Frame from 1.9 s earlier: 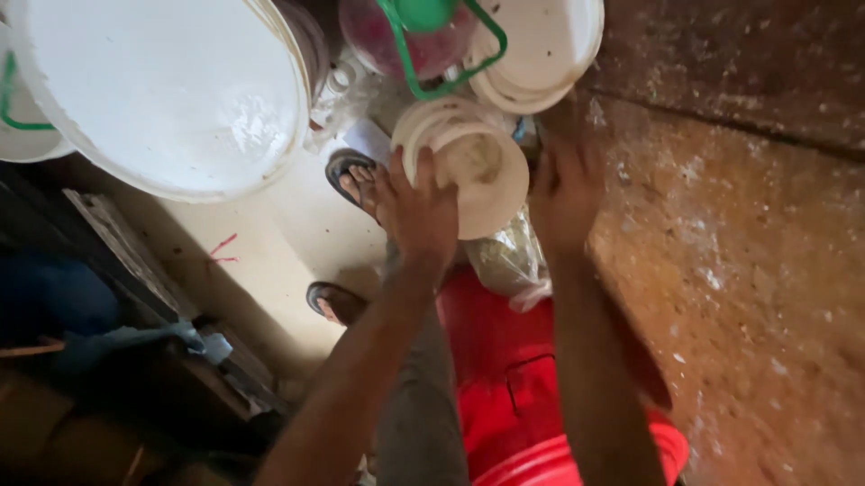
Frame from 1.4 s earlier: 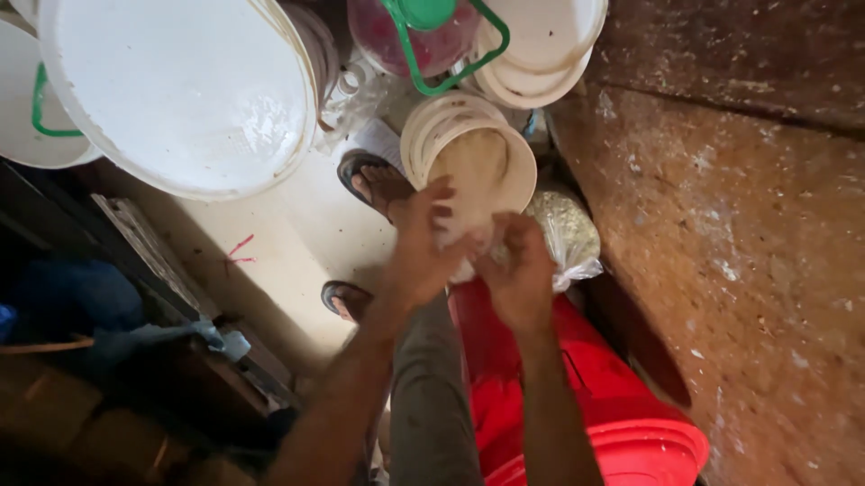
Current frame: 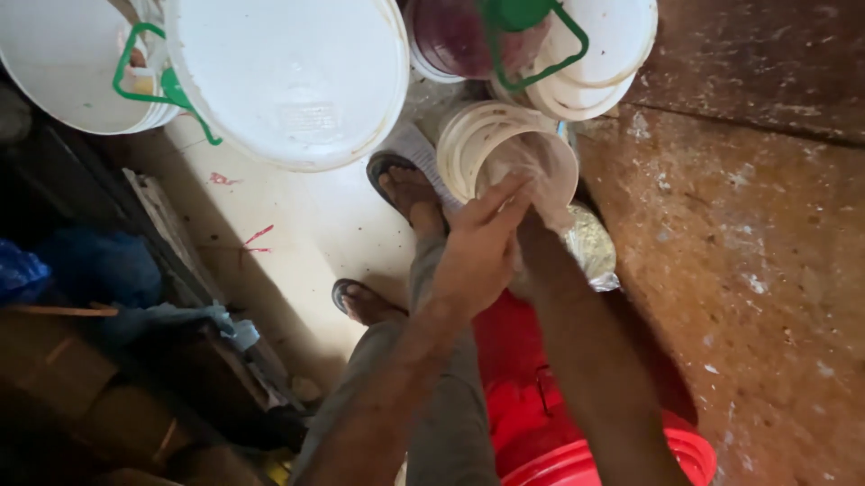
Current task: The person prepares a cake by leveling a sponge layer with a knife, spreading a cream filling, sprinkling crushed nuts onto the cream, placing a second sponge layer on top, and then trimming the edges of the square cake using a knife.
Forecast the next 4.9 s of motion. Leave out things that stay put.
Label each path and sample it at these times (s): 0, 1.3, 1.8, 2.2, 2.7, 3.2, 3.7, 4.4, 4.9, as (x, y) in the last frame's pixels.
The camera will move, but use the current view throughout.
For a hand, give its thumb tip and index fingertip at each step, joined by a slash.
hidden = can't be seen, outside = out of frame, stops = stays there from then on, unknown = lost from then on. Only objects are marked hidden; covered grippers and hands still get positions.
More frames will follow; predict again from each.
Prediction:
clear plastic bag of nuts: (527, 175) (520, 245) (520, 245) hidden hidden hidden hidden hidden hidden
handful of crushed nuts: hidden (561, 240) (586, 323) hidden outside outside outside outside outside
left hand: (506, 232)/(528, 189) (340, 436)/(341, 407) outside/(340, 464) outside outside outside outside outside outside
right hand: (502, 194)/(496, 181) (574, 227)/(567, 221) (596, 296)/(584, 297) unknown

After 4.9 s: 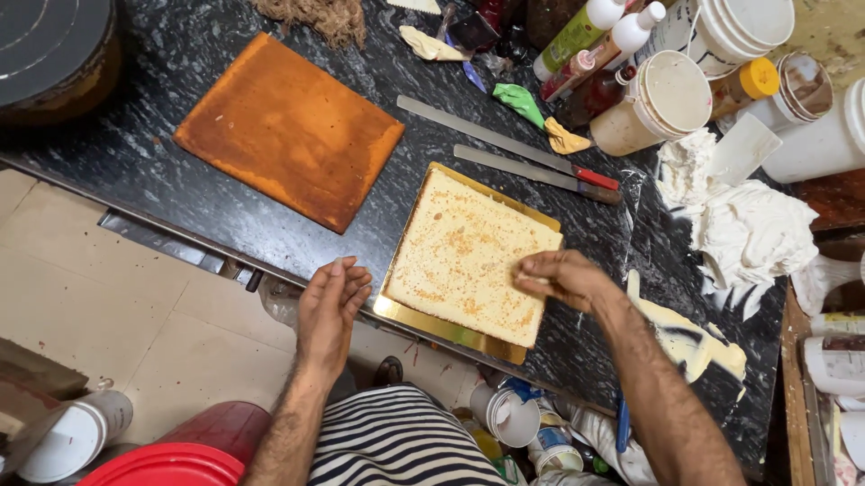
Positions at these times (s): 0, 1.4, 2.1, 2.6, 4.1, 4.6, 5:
handful of crushed nuts: (527, 277) (524, 212) (479, 202) (522, 248) (554, 253) (559, 254) (545, 319)
left hand: (338, 268)/(354, 260) (427, 261)/(398, 192) (414, 247)/(386, 190) (412, 248)/(390, 194) (409, 251)/(393, 205) (406, 250)/(394, 212) (404, 251)/(393, 212)
right hand: (527, 267)/(517, 263) (523, 211)/(515, 207) (474, 195)/(468, 193) (521, 251)/(512, 244) (557, 239)/(548, 245) (563, 250)/(557, 247) (544, 320)/(537, 315)

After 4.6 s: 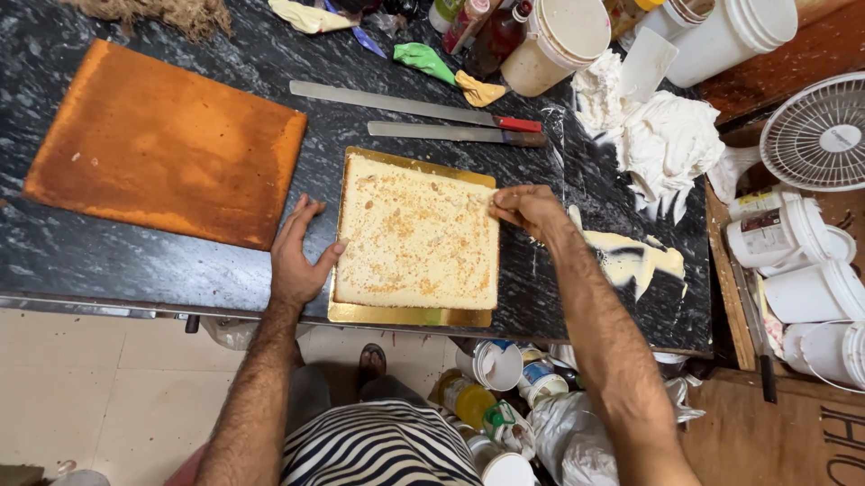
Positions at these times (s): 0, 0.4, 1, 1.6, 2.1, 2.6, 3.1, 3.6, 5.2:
handful of crushed nuts: (497, 204) (499, 271) (455, 275) (429, 245) (400, 214) (441, 210) (391, 264) (439, 235) hidden
left hand: (343, 242)/(319, 205) (341, 243)/(318, 206) (338, 244)/(309, 204) (335, 245)/(304, 204) (338, 245)/(304, 203) (333, 245)/(302, 204) (326, 241)/(295, 201) (322, 248)/(298, 206) unknown
right hand: (500, 200)/(494, 198) (498, 272)/(491, 269) (455, 276)/(450, 271) (427, 246)/(421, 244) (401, 212)/(392, 207) (442, 206)/(434, 208) (393, 263)/(380, 262) (423, 246)/(424, 222) outside

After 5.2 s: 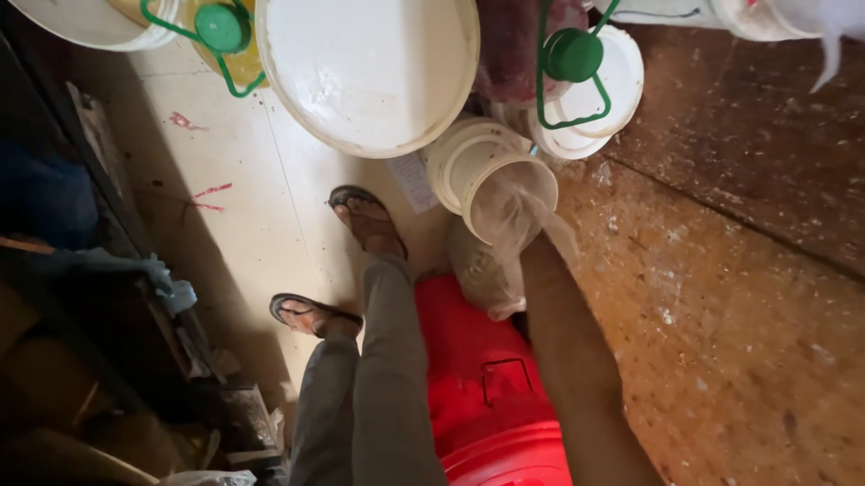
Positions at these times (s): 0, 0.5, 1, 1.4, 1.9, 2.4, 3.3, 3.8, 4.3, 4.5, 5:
clear plastic bag of nuts: (519, 212) (527, 230) hidden hidden hidden hidden hidden hidden hidden hidden hidden
handful of crushed nuts: hidden hidden (531, 440) outside outside outside outside outside outside outside outside
right hand: (504, 202)/(493, 198) (529, 199)/(517, 192) (534, 412)/(524, 407) unknown

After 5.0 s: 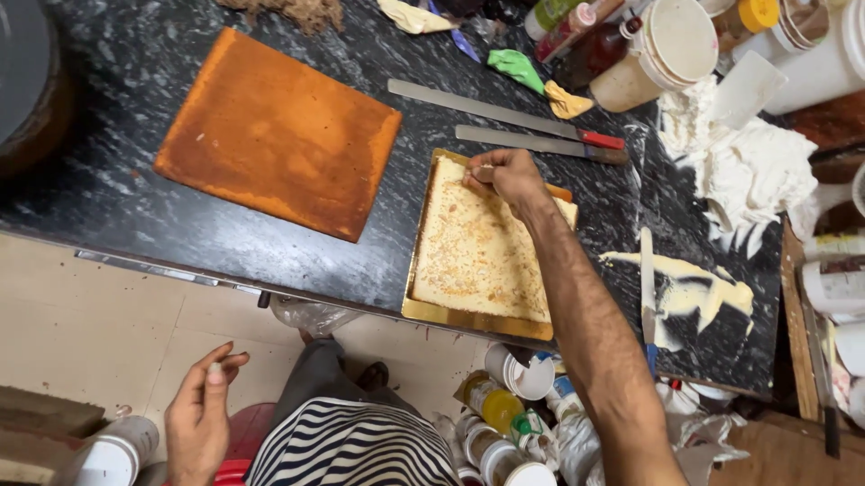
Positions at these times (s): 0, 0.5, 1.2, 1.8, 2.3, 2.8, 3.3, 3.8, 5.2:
handful of crushed nuts: (477, 171) (545, 236) (508, 257) (497, 242) (588, 229) (563, 294) hidden hidden hidden
left hand: (216, 369)/(227, 348) (240, 362)/(253, 342) (255, 358)/(268, 337) (240, 358)/(253, 340) (237, 354)/(249, 338) (269, 337)/(281, 323) (343, 341)/(354, 331) (421, 466)/(431, 447) outside
right hand: (478, 174)/(471, 170) (548, 232)/(537, 232) (509, 249)/(501, 252) (486, 245)/(482, 244) (581, 228)/(574, 230) (561, 293)/(554, 292) (537, 402)/(534, 393) outside outside

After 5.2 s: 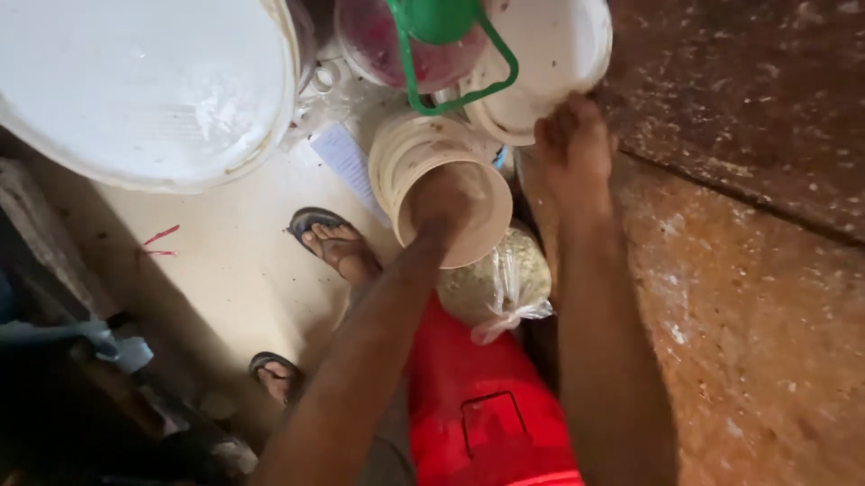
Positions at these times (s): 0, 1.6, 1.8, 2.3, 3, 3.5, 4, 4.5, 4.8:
left hand: (480, 206)/(474, 186) outside outside outside outside outside outside outside outside
right hand: (562, 124)/(570, 106) (337, 386)/(322, 365) unknown

